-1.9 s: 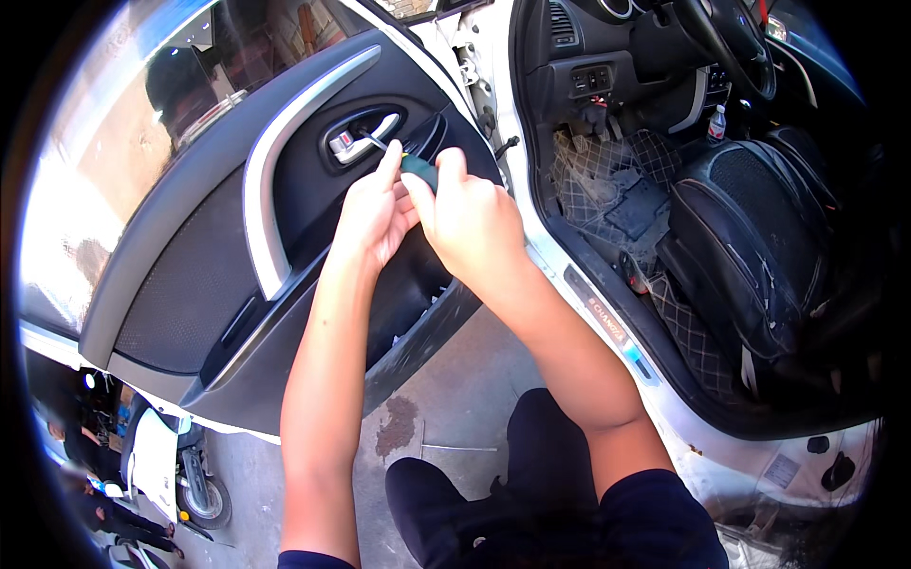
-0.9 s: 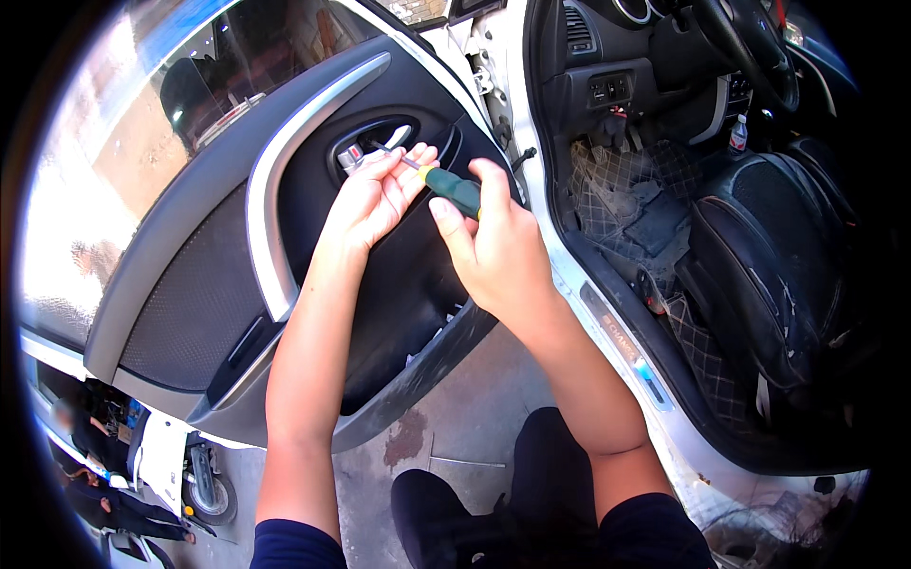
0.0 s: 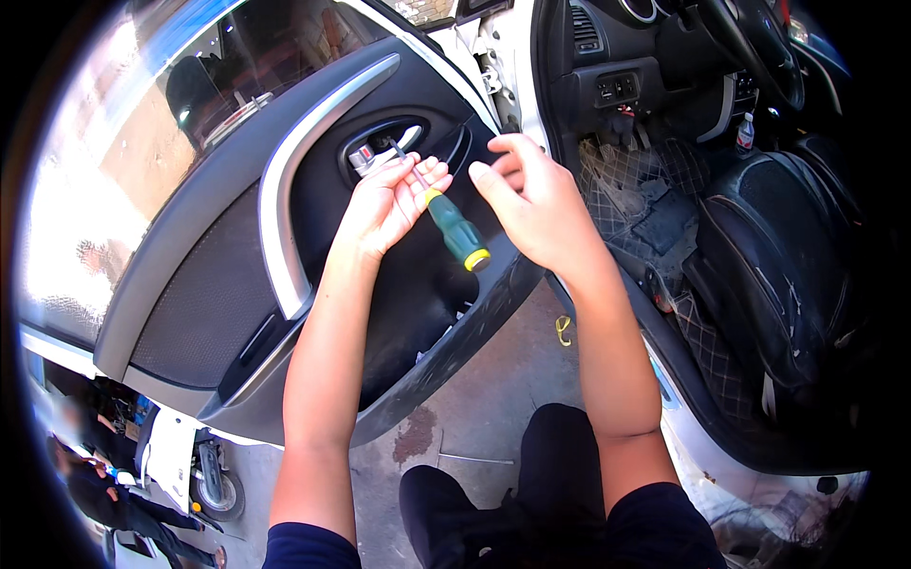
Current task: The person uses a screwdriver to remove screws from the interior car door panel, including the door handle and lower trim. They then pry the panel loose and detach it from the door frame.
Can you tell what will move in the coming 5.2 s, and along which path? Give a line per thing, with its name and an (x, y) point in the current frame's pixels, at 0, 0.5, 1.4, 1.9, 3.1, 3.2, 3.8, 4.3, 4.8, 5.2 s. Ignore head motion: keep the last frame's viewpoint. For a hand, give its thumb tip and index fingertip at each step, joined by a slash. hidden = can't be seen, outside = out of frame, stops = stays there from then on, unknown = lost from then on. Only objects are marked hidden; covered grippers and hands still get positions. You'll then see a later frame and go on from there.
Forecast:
green and yellow screwdriver: (437, 203) (431, 181) (429, 186) (434, 183) (394, 110) (398, 106) (422, 138) (415, 149) (425, 191) (427, 176)
right hand: (477, 169)/(494, 154) (446, 189)/(452, 184) (442, 212)/(446, 188) (447, 207)/(449, 186) (391, 87)/(431, 92) (394, 83)/(435, 88) (439, 134)/(450, 120) (428, 151)/(445, 139) (436, 229)/(438, 190) (451, 211)/(444, 183)

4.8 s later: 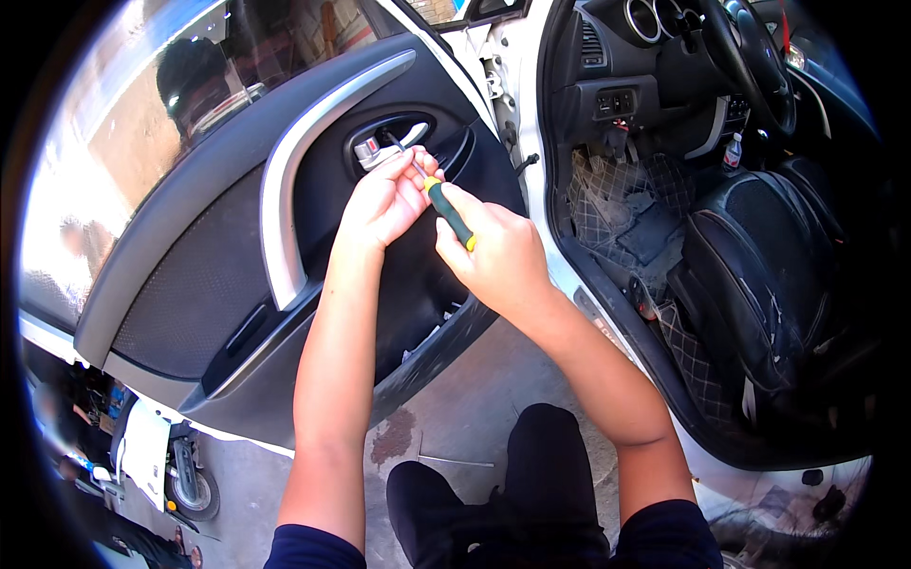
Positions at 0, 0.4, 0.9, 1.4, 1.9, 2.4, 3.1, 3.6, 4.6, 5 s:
green and yellow screwdriver: (434, 188) (437, 173) (437, 183) (425, 179) (435, 178) (437, 185) (412, 244) stops
left hand: (408, 148)/(421, 149) (407, 147)/(422, 146) (401, 149)/(413, 145) (393, 147)/(408, 142) (396, 147)/(412, 137) (400, 142)/(416, 133) (416, 176)/(413, 217) (418, 183)/(418, 222) (424, 184)/(424, 222) (429, 181)/(425, 217)
right hand: (446, 227)/(451, 187) (463, 209)/(458, 181) (463, 222)/(457, 208) (440, 218)/(445, 192) (451, 221)/(460, 179) (457, 226)/(448, 207) (378, 156)/(368, 137) (430, 145)/(430, 125) (411, 134)/(428, 124) (408, 135)/(413, 122)

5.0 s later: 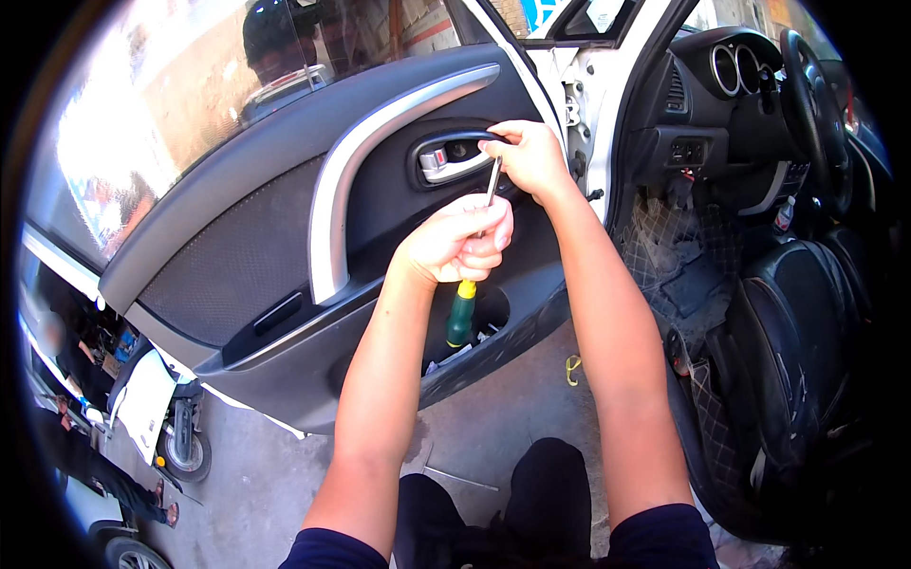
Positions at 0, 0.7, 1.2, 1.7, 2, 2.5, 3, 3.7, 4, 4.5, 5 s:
left hand: (500, 203)/(491, 240) (513, 196)/(502, 228) (514, 200)/(501, 232) (515, 199)/(499, 232) (516, 202)/(502, 233) (517, 206)/(502, 238) (522, 212)/(502, 241) stops
right hand: (478, 147)/(484, 135) (486, 147)/(492, 135) (489, 149)/(491, 133) (497, 150)/(498, 137) (518, 139)/(519, 132) (491, 183)/(482, 158) (520, 153)/(518, 135) (495, 148)/(512, 145) (501, 145)/(509, 145) (509, 151)/(515, 141) (497, 143)/(518, 145)

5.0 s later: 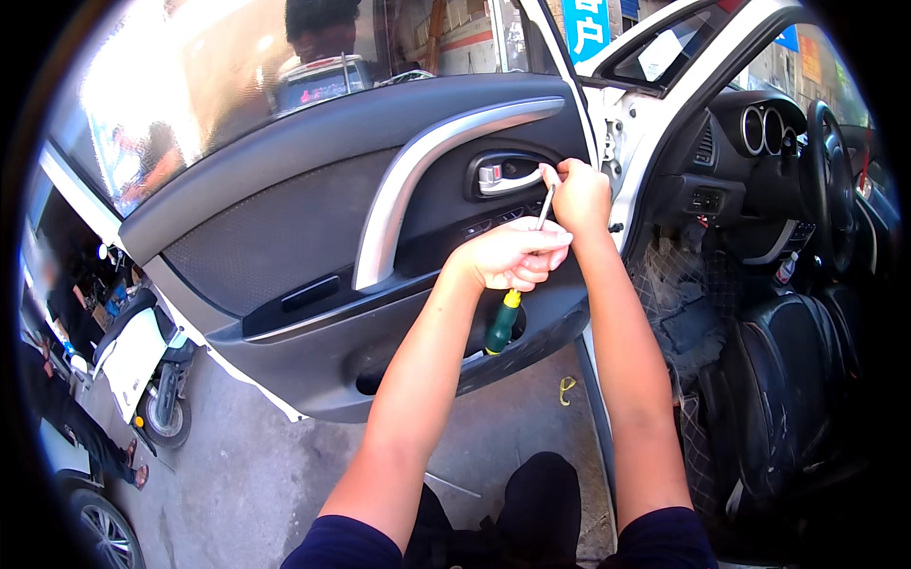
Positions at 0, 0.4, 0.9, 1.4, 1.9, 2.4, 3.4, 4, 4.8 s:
green and yellow screwdriver: (518, 282) (518, 282) (519, 280) (514, 283) (518, 281) (521, 280) (401, 300) stops
left hand: (568, 236)/(548, 261) (565, 235)/(547, 259) (567, 230)/(550, 256) (562, 234)/(544, 260) (563, 230)/(547, 256) (547, 241)/(528, 267) (448, 260)/(453, 281) (467, 259)/(463, 281) (461, 266)/(456, 287)
right hand: (543, 167)/(559, 172) (537, 169)/(558, 172) (547, 167)/(561, 169) (534, 165)/(560, 168) (538, 214)/(550, 204) (526, 223)/(532, 212) (545, 226)/(552, 198) (558, 223)/(563, 195) (547, 236)/(567, 197)

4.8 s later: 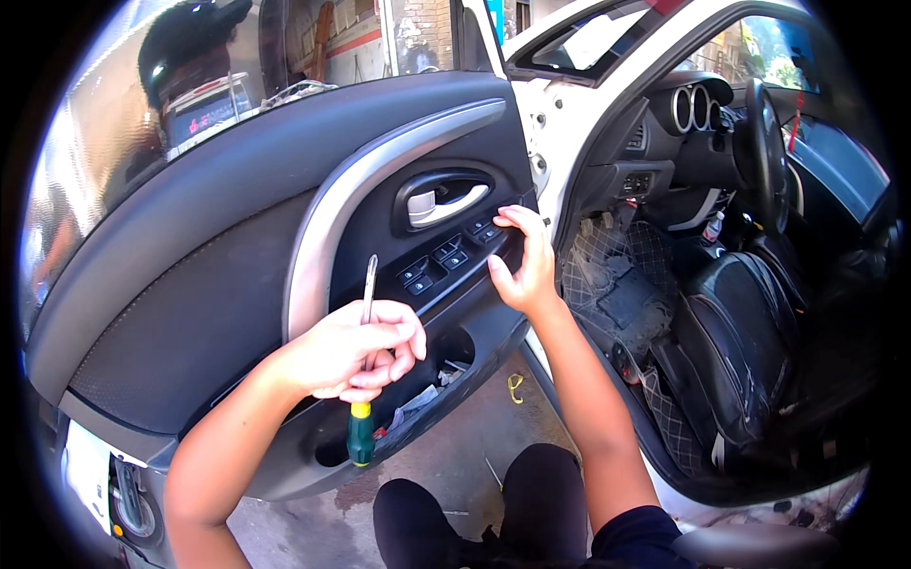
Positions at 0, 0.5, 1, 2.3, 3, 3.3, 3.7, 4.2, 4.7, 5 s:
green and yellow screwdriver: (362, 384) (363, 371) (365, 371) (384, 329) (391, 329) (395, 324) (390, 326) (387, 330) (398, 333) (400, 330)
left hand: (412, 329)/(413, 355) (405, 340)/(418, 365) (403, 317)/(415, 341) (380, 276)/(371, 219) (383, 280)/(371, 223) (383, 275)/(369, 223) (379, 276)/(367, 222) (376, 277)/(364, 222) (379, 278)/(392, 238) (381, 278)/(394, 243)
right hand: (490, 259)/(508, 213) (481, 268)/(488, 235) (486, 260)/(509, 221) (480, 185)/(492, 180) (497, 194)/(493, 182) (495, 190)/(487, 181) (483, 193)/(481, 187) (474, 193)/(485, 189) (477, 190)/(475, 177) (479, 191)/(475, 180)

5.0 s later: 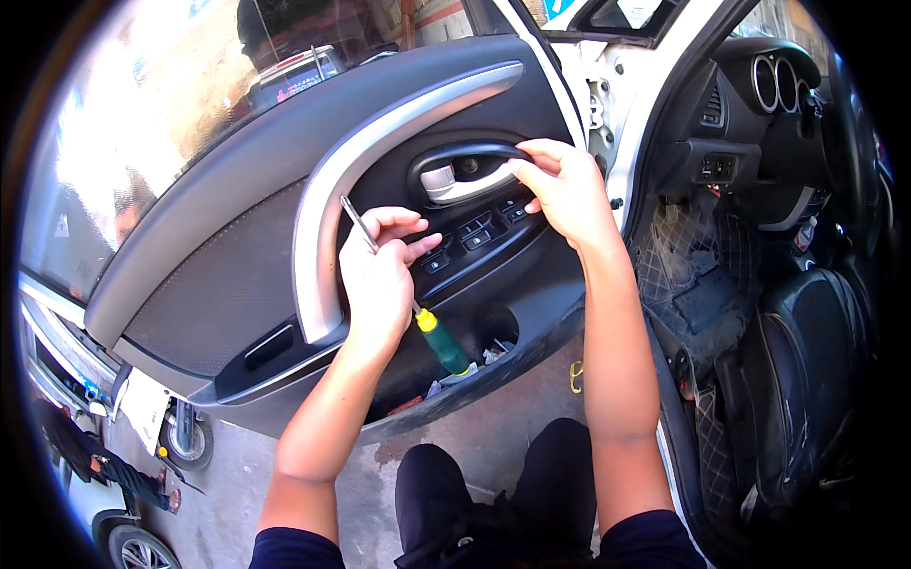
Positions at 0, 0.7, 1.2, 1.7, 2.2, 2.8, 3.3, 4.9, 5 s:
green and yellow screwdriver: (414, 304) (417, 305) (412, 311) (460, 274) (468, 275) (455, 280) (457, 277) (453, 351) (452, 386)
silver door release lever: (474, 186) (474, 186) (474, 186) (487, 177) (485, 197) (475, 207) (480, 203) (463, 181) (463, 181)
left hand: (402, 251)/(413, 218) (401, 256)/(390, 192) (398, 260)/(406, 215) (473, 208)/(480, 172) (478, 215)/(485, 194) (455, 219)/(477, 210) (455, 219)/(473, 207) (454, 307)/(473, 279) (450, 348)/(464, 326)
right hand: (514, 164)/(514, 152) (516, 165)/(508, 152) (508, 171)/(501, 154) (516, 168)/(506, 152) (511, 167)/(511, 155) (506, 172)/(503, 161) (502, 171)/(499, 158) (515, 385)/(515, 340) (487, 422)/(487, 372)

